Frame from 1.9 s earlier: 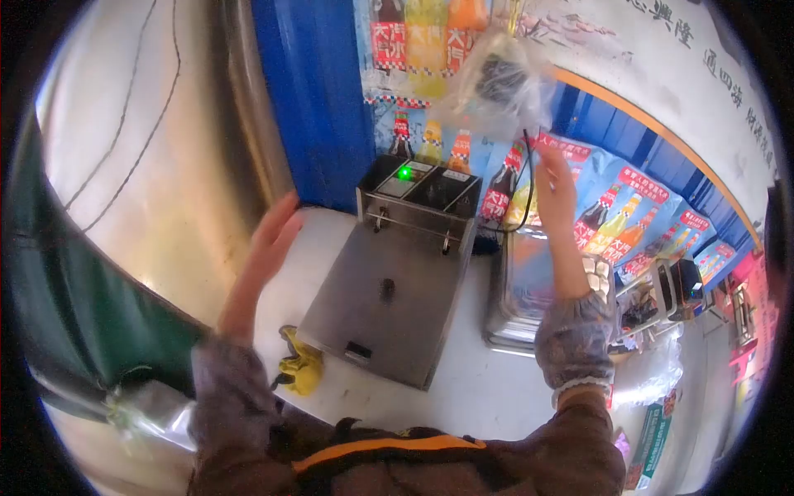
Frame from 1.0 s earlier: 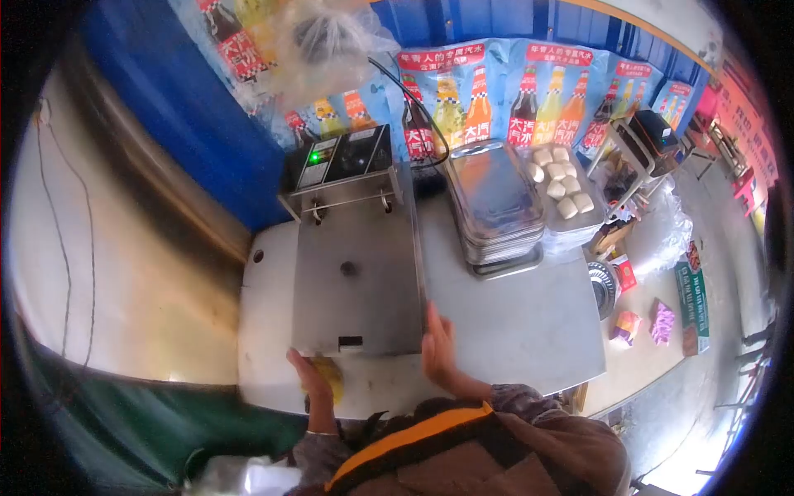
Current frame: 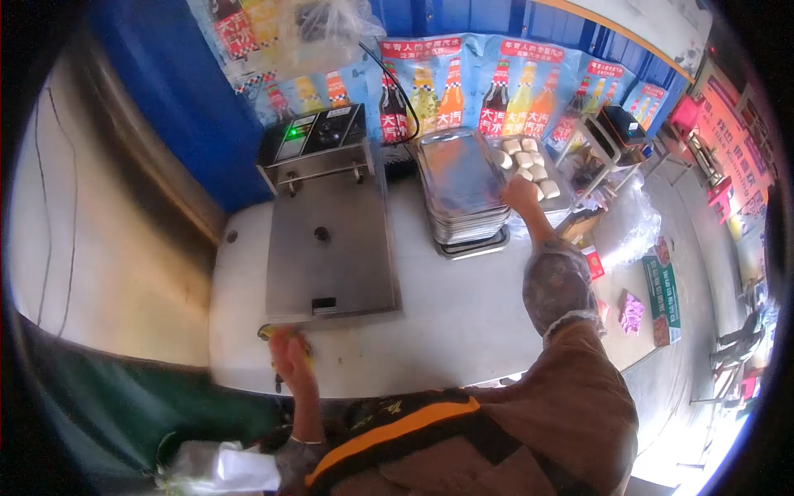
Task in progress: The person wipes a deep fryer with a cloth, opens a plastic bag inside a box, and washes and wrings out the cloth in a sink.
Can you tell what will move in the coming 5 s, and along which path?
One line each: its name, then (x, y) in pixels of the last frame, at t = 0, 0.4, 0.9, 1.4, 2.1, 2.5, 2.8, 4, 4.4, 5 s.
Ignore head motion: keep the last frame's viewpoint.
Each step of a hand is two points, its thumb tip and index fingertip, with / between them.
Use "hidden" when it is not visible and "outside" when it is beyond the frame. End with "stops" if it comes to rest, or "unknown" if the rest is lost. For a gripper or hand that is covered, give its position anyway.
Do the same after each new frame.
yellow and black cloth: (283, 343) (283, 343) (283, 343) (283, 343) (283, 343) (288, 350) (274, 376) (479, 333) (485, 291) (473, 320)
steel tray: (462, 172) (474, 186) (225, 309) (238, 300) (252, 264) stops
steel tray: hidden hidden (454, 175) (482, 170) (444, 377) (366, 363) (353, 359) stops
left hand: (292, 343)/(288, 329) (374, 328)/(371, 310) (244, 373)/(230, 365) (239, 337)/(229, 328) (241, 314)/(237, 313) (297, 371)/(282, 360) (262, 390)/(259, 379) (403, 390)/(402, 360) (333, 403)/(333, 402) (329, 412)/(327, 407)
right hand: (505, 188)/(513, 183) (530, 208)/(532, 207) (502, 192)/(513, 185) (541, 181)/(543, 176) (502, 337)/(498, 337) (416, 327)/(419, 321) (413, 369)/(423, 367) (489, 328)/(485, 321) (485, 295)/(488, 278) (599, 332)/(603, 327)

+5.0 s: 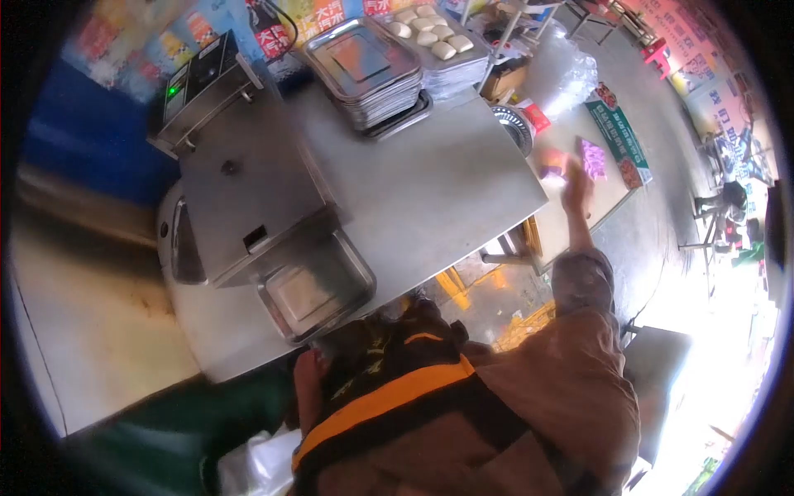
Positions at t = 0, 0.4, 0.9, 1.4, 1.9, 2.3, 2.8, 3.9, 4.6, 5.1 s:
yellow and black cloth: (426, 198) (425, 221) (447, 224) (463, 230) (434, 151) (433, 266) (496, 192) (443, 273) (364, 337) (207, 368)
left hand: (322, 356)/(317, 352) (317, 353)/(322, 353) (309, 365)/(315, 365) (301, 363)/(307, 365) (307, 373)/(307, 374) (285, 351)/(293, 346) (293, 357)/(301, 354) (296, 359)/(303, 359) (286, 385)/(295, 368) (218, 367)/(202, 363)
right hand: (566, 174)/(569, 169) (426, 240)/(419, 222) (441, 238)/(437, 223) (455, 248)/(450, 228) (424, 169)/(420, 149) (439, 288)/(428, 284) (464, 205)/(487, 181) (439, 284)/(439, 281) (352, 343)/(353, 332) (415, 296)/(408, 291)

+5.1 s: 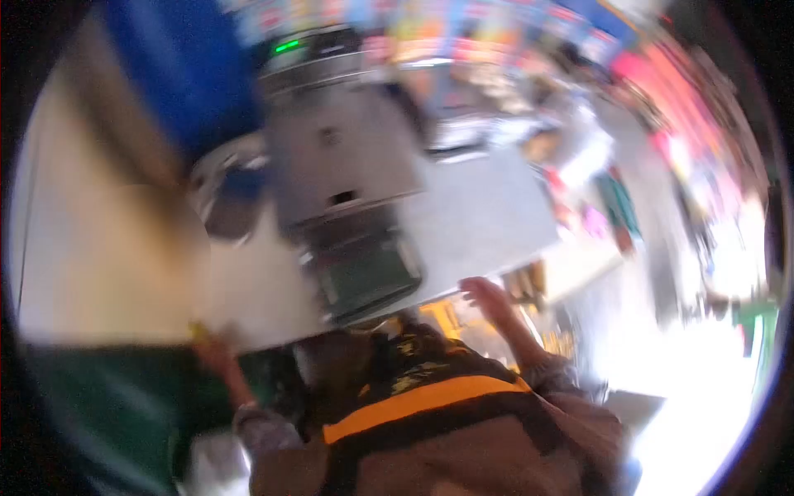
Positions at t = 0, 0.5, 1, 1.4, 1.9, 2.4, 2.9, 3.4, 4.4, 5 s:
yellow and black cloth: (201, 334) (282, 353) (503, 336) (617, 372) (606, 347) (602, 364) (567, 395) (561, 403) hidden hidden
steel sliding cabinet door: hidden hidden hidden (506, 494) (506, 494) (506, 494) outside outside outside outside
left hand: (218, 334)/(201, 325) (292, 328)/(270, 312) (513, 335)/(505, 321) (621, 376)/(626, 369) (620, 342)/(610, 343) (612, 360)/(606, 359) (577, 389)/(572, 388) (572, 397)/(563, 398) unknown
right hand: (468, 287)/(460, 284) (511, 328)/(502, 327) (564, 346)/(561, 339) (612, 371)/(609, 364) (597, 395)/(594, 392) (504, 473)/(502, 471) (501, 483)/(504, 480) outside (432, 464)/(427, 463) outside

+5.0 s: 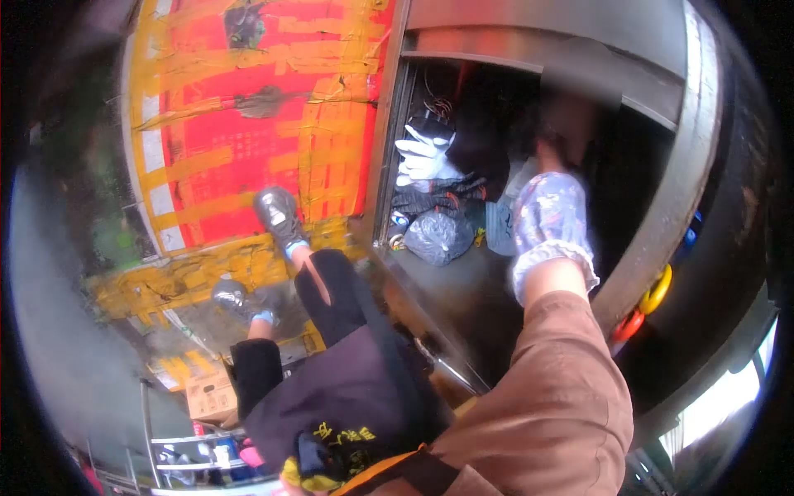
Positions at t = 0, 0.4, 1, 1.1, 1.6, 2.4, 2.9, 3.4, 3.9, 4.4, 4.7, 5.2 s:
yellow and black cloth: hidden hidden hidden hidden hidden hidden (318, 479) (324, 466) outside outside outside outside
steel sliding cabinet door: (546, 37) (546, 37) (546, 37) (546, 37) (546, 37) (546, 37) (546, 37) (546, 37) (546, 37) (546, 37) (546, 37) outside
pink cardboard box: (568, 124) (569, 126) (550, 142) (536, 139) (513, 119) (521, 123) (478, 207) (395, 376) (299, 445) (278, 442) (216, 428) (215, 478)
dark green plastic packet: hidden hidden hidden hidden hidden hidden (536, 160) (341, 291) (201, 413) (209, 484) (495, 216) hidden
clear plastic bag of dark contents: hidden hidden hidden hidden hidden hidden hidden (388, 390) (319, 464) (299, 462) (223, 440) (221, 486)
white plastic bag: (509, 211) (523, 201) (509, 215) (509, 215) (518, 215) (566, 210) hidden hidden hidden hidden hidden hidden
right hand: (534, 155)/(540, 155) (545, 143)/(548, 143) (557, 167)/(558, 167) (548, 173)/(550, 172) (541, 144)/(550, 149) (538, 152)/(528, 138) (475, 256)/(459, 241) (397, 399)/(388, 397) (383, 492)/(389, 473) (205, 469)/(187, 431) (494, 261)/(493, 255) (584, 98)/(583, 89)

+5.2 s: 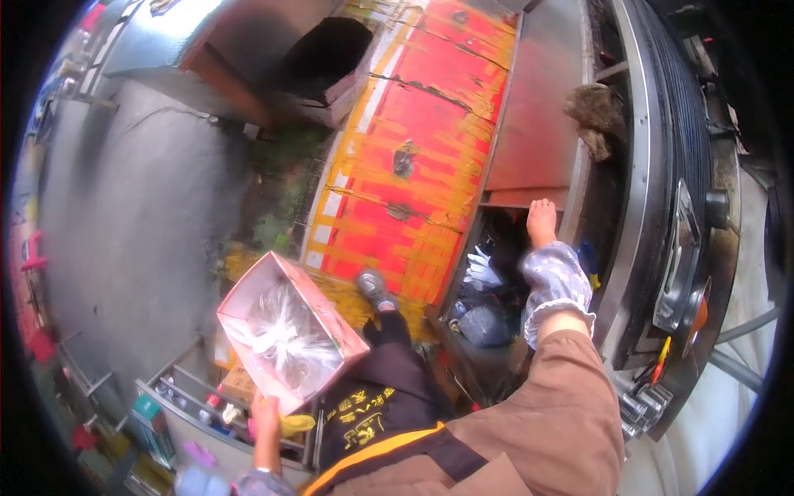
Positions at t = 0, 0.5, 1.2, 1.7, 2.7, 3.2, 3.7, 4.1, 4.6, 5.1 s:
yellow and black cloth: (295, 424) (288, 492) outside outside hidden hidden hidden hidden hidden hidden
steel sliding cabinet door: (533, 146) (512, 228) (457, 467) hidden hidden hidden hidden hidden hidden hidden
pink cardboard box: (292, 331) (272, 374) (264, 484) outside (229, 468) stops
clear plastic bag of dark contents: (288, 340) (265, 379) (268, 495) outside (225, 478) stops
long green foil box: (153, 428) (153, 428) (153, 428) (153, 428) (156, 441) (157, 438) (159, 432) (159, 436) (158, 438) (158, 455)
left hand: (275, 400)/(271, 384) (278, 453)/(274, 442) outside outside (247, 485)/(256, 480) stops
right hand: (533, 212)/(537, 209) (484, 325)/(488, 322) (290, 446)/(290, 425) outside (142, 433)/(143, 427) (142, 436)/(139, 428) (145, 436)/(142, 429) (143, 443)/(141, 431) (144, 446)/(141, 434) (150, 463)/(149, 456)

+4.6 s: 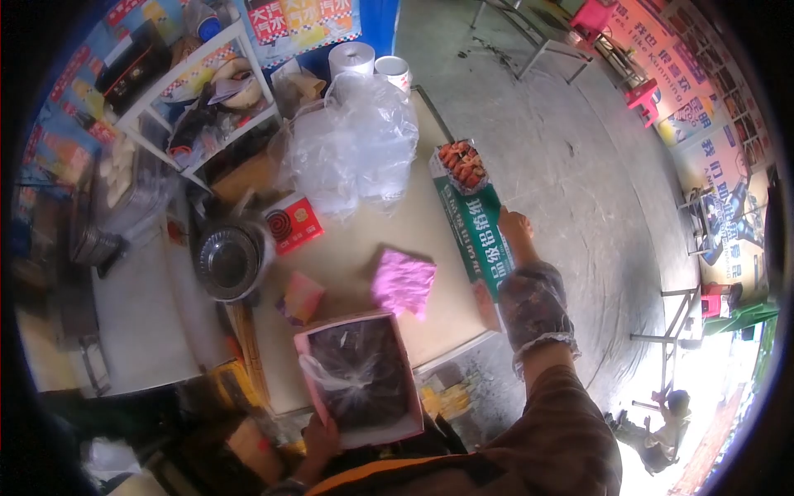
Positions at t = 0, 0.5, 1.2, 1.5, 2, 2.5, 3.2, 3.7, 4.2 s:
yellow and black cloth: hidden hidden hidden hidden hidden (426, 367) (402, 404) (362, 362) (402, 364)
pink cardboard box: (359, 378) (359, 380) (356, 373) (344, 371) (380, 315) (436, 278) (446, 275) stops
clear plastic bag of dark contents: (356, 378) (356, 378) (354, 376) (335, 376) (373, 320) (431, 280) (443, 277) (440, 273) (454, 281)
pink cloth: (403, 283) (403, 283) (403, 283) (403, 283) (426, 390) (513, 342) (452, 390) (369, 330) (405, 335)
left hand: (331, 420)/(324, 416) (332, 420)/(324, 412) (329, 426)/(323, 422) (324, 436)/(319, 431) (341, 385)/(345, 385) (399, 328)/(395, 327) (395, 367)/(387, 361) (362, 343)/(342, 321) (410, 283)/(417, 271)
right hand: (504, 205)/(510, 218) (496, 218)/(496, 219) (427, 276)/(430, 249) (420, 291)/(425, 263) (415, 369)/(412, 354) (516, 331)/(521, 325) (449, 375)/(436, 373) (424, 292)/(420, 284) (511, 299)/(504, 290)

